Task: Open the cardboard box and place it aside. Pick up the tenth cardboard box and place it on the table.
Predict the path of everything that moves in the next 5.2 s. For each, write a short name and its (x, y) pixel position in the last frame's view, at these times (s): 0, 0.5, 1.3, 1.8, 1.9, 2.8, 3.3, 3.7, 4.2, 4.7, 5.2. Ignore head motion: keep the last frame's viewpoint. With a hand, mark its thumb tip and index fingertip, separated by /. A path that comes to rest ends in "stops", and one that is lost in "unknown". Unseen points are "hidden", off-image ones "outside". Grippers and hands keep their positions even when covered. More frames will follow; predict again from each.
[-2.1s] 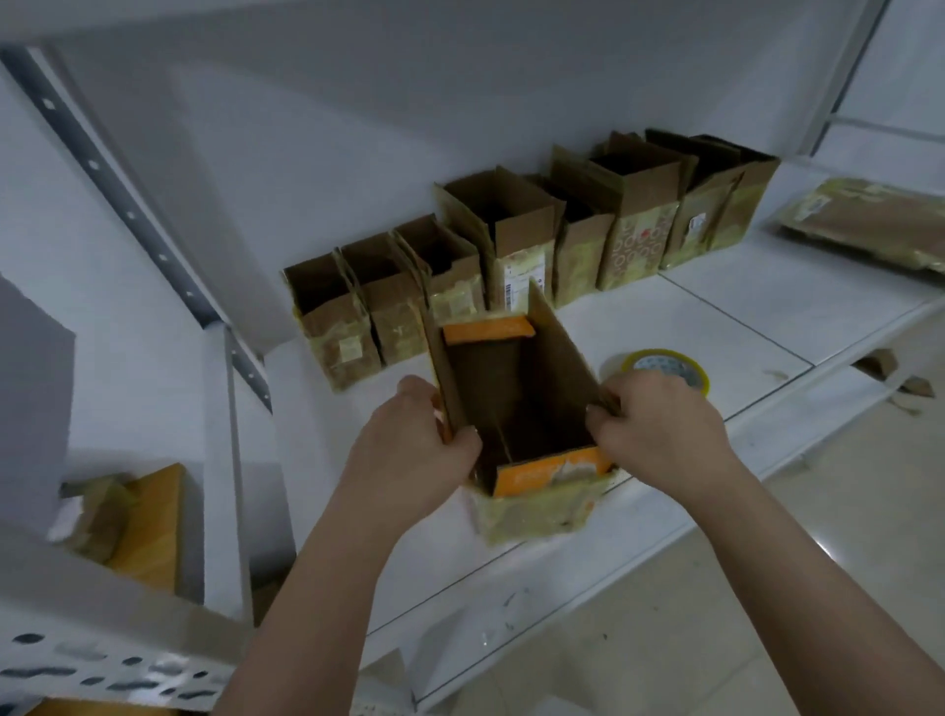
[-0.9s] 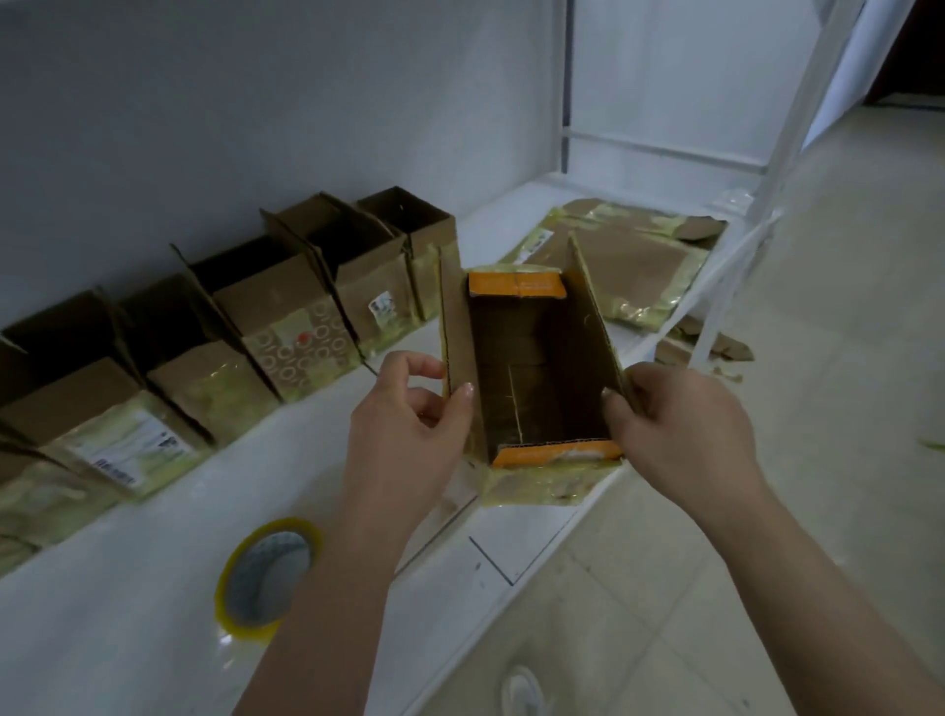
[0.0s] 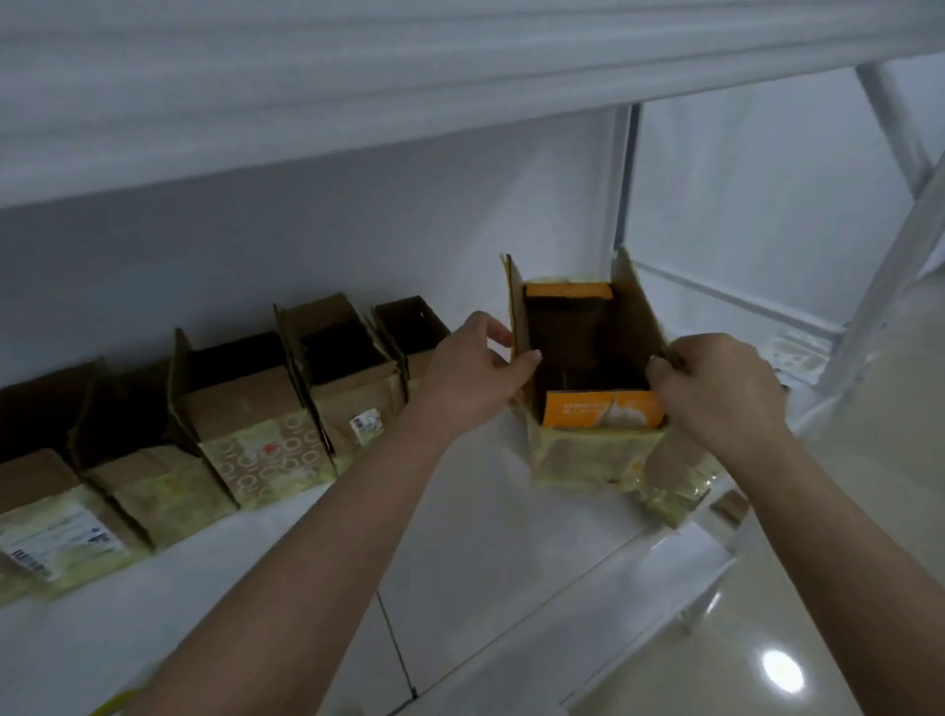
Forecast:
small cardboard box with orange flaps: (588, 376) (571, 326) (476, 336) stops
large cardboard box with barcode label: (682, 472) (682, 472) (682, 472) (682, 472) (682, 472) (682, 472) (697, 387) (643, 413) (571, 457) (322, 649) hidden
left hand: (543, 347)/(515, 345) (432, 379)/(425, 333) (409, 365)/(405, 364) (402, 366)/(404, 363) (400, 363)/(401, 364) (605, 398)/(589, 382) (632, 498)/(621, 450) (564, 479)/(555, 470) (530, 495)/(474, 450) (423, 516)/(412, 506) outside
right hand: (658, 358)/(684, 393) (644, 307)/(648, 335) (505, 293)/(524, 292) (496, 328)/(509, 310) (502, 332)/(518, 313) (658, 396)/(662, 368) (684, 410)/(690, 386) (666, 433)/(707, 412) (658, 479)/(731, 467) (641, 596)/(727, 631) outside

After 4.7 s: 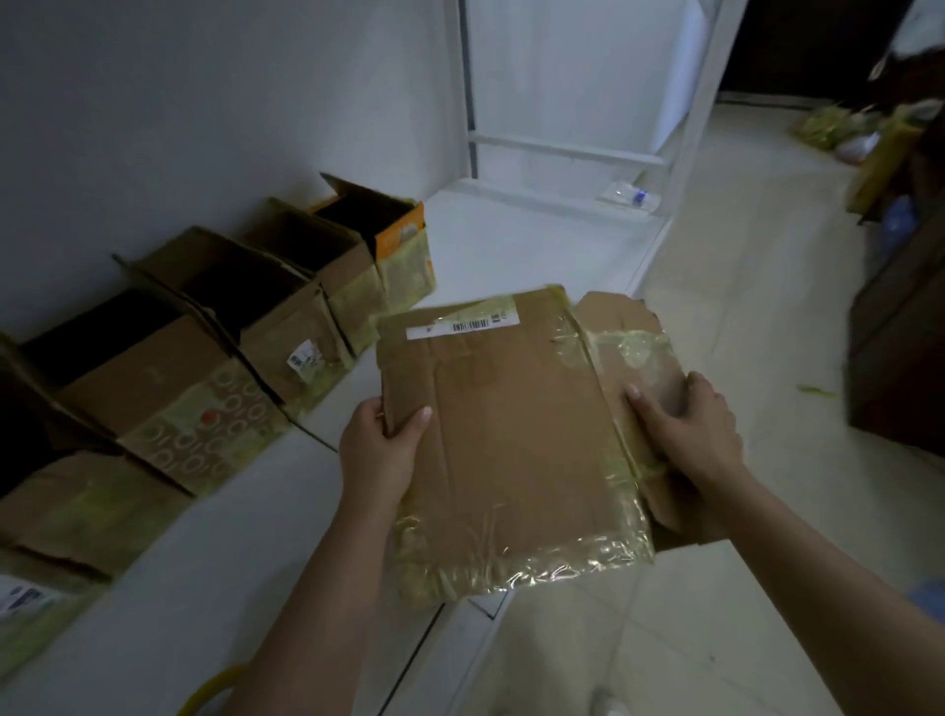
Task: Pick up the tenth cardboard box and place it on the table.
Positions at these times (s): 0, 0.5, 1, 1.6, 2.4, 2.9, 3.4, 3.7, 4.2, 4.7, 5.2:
large cardboard box with barcode label: (529, 435) (512, 695) hidden hidden hidden hidden hidden hidden hidden hidden hidden
yellow tape roll: (214, 691) (214, 691) (214, 691) (214, 691) (214, 691) (214, 691) (214, 691) (214, 691) (214, 691) (214, 691) outside
left hand: (424, 404)/(405, 403) (341, 661)/(339, 630) unknown
right hand: (622, 384)/(670, 390) (745, 619)/(732, 550) unknown

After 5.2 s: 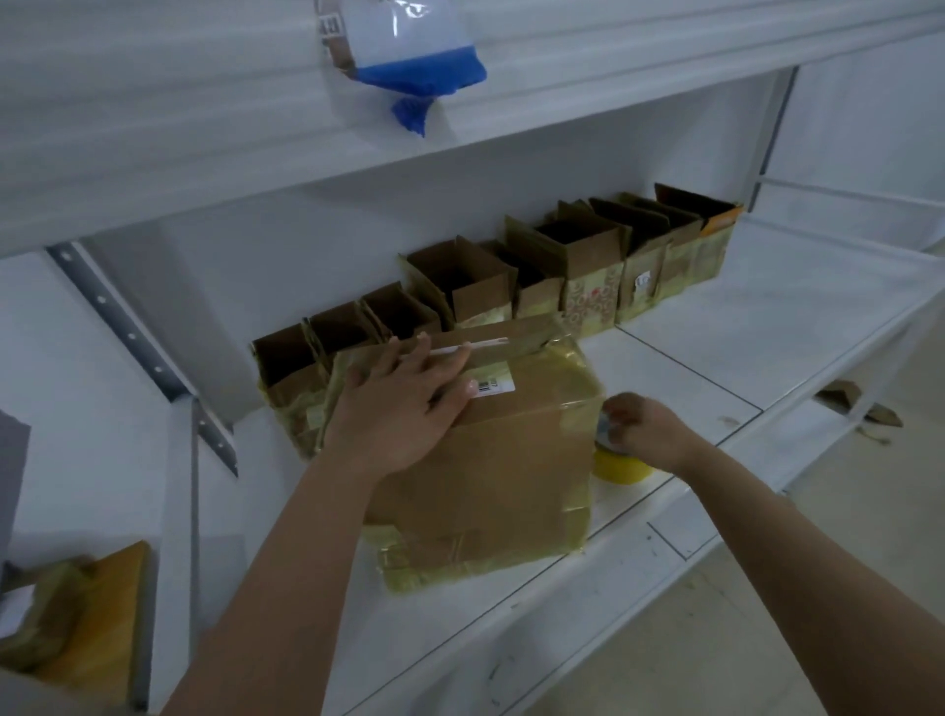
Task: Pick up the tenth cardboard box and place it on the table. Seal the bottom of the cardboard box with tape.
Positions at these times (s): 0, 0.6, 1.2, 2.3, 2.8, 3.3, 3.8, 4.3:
large cardboard box with barcode label: (480, 458) (480, 457) (453, 485) (460, 475) (454, 468) (441, 465) stops
yellow tape roll: (620, 450) (652, 404) (471, 349) (460, 359) (475, 336) (413, 337) (397, 346) (398, 353)
left hand: (468, 380)/(470, 339) (466, 380)/(462, 334) (442, 358)/(459, 323) (344, 319)/(389, 323) (318, 329)/(360, 330) (274, 368)/(325, 369) (251, 401)/(297, 397) (329, 439)/(365, 434)
right hand: (610, 431)/(600, 418) (651, 404)/(650, 397) (465, 360)/(487, 357) (425, 300)/(472, 327) (454, 267)/(458, 288) (412, 268)/(429, 289) (361, 285)/(395, 312) (362, 286)/(393, 311)

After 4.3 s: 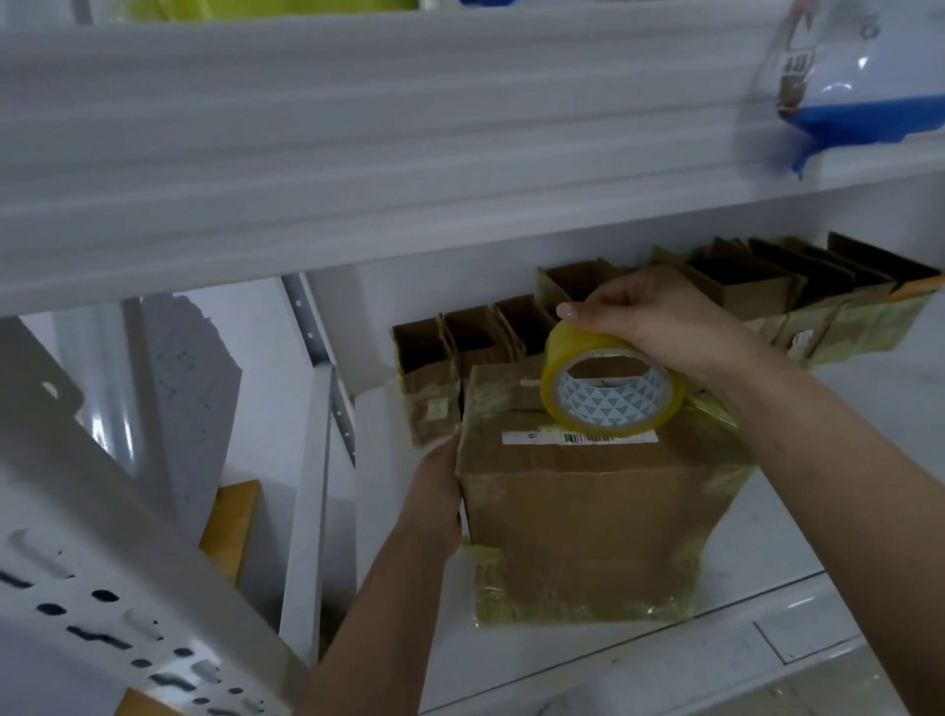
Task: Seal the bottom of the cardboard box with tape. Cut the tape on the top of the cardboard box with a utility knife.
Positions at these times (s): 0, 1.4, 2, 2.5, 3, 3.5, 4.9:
large cardboard box with barcode label: (591, 495) (607, 497) (631, 495) (639, 496) (635, 492) (608, 475) (569, 442)
yellow tape roll: (611, 381) (700, 363) (718, 358) (784, 357) (908, 435) (791, 487) (743, 503)
left hand: (463, 437)/(502, 442) (599, 503)/(528, 359) (690, 494)/(621, 356) (697, 502)/(645, 366) (702, 507)/(656, 370) (667, 505)/(674, 359) (486, 482)/(488, 496)
right hand: (551, 301)/(567, 330) (657, 284)/(649, 315) (714, 277)/(690, 321) (772, 285)/(736, 316) (863, 371)/(855, 398) (769, 419)/(767, 438) (710, 425)/(755, 463)

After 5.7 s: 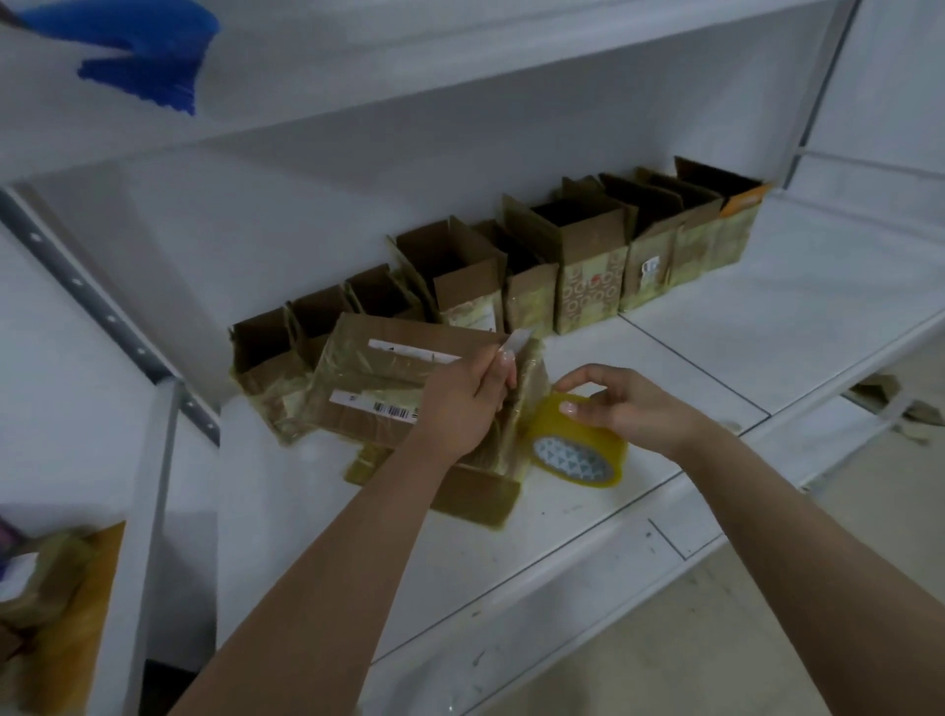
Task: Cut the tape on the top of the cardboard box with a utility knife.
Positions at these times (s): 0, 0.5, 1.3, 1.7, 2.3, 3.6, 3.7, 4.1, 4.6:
large cardboard box with barcode label: (425, 413) (425, 413) (429, 411) (434, 406) (457, 447) (417, 458) stops
yellow tape roll: (577, 441) (626, 461) (617, 479) (634, 479) (639, 430) (555, 439) (537, 444) (592, 447) (561, 444)
yellow utility knife: (506, 354) (537, 394) (506, 368) (490, 371) (458, 378) (380, 359) (360, 374) (241, 461) (257, 488)
left hand: (501, 346)/(508, 382) (534, 385)/(514, 418) (540, 366)/(506, 376) (543, 385)/(501, 363) (493, 452)/(484, 388) (439, 348)/(411, 394) (415, 360)/(391, 414) (281, 441)/(278, 493) (292, 464)/(295, 509)
right hand: (555, 407)/(554, 397) (575, 407)/(573, 423) (582, 406)/(571, 425) (608, 407)/(596, 426) (606, 342)/(593, 366) (522, 365)/(503, 364) (507, 379)/(484, 379) (503, 405)/(506, 368) (469, 412)/(489, 380)

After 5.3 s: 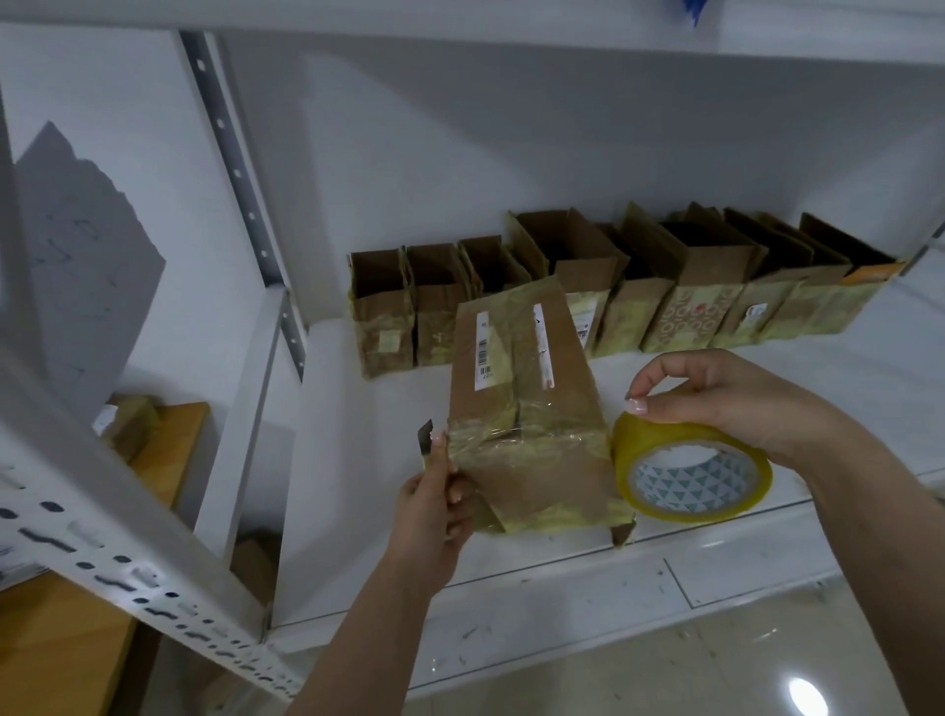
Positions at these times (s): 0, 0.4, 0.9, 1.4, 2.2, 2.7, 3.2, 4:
large cardboard box with barcode label: (529, 416) (532, 412) (510, 431) (510, 431) (510, 431) (512, 431) (519, 432) (539, 468)
yellow tape roll: (691, 468) (701, 468) (671, 474) (684, 508) (756, 542) (739, 576) (758, 532) (771, 507)
yellow utility knife: (427, 447) (420, 445) (578, 350) (623, 382) (668, 458) (638, 409) (621, 382) (577, 415)
left hand: (446, 434)/(466, 471) (444, 437)/(446, 464) (585, 330)/(584, 394) (630, 364)/(621, 416) (675, 441)/(648, 453) (639, 441)/(615, 429) (662, 400)/(639, 408) (578, 479)/(571, 403)
right hand: (630, 409)/(625, 400) (644, 407)/(634, 403) (631, 413)/(613, 414) (682, 462)/(663, 447) (693, 453)/(685, 468) (695, 491)/(685, 503) (732, 436)/(717, 448) (767, 411)/(750, 417)

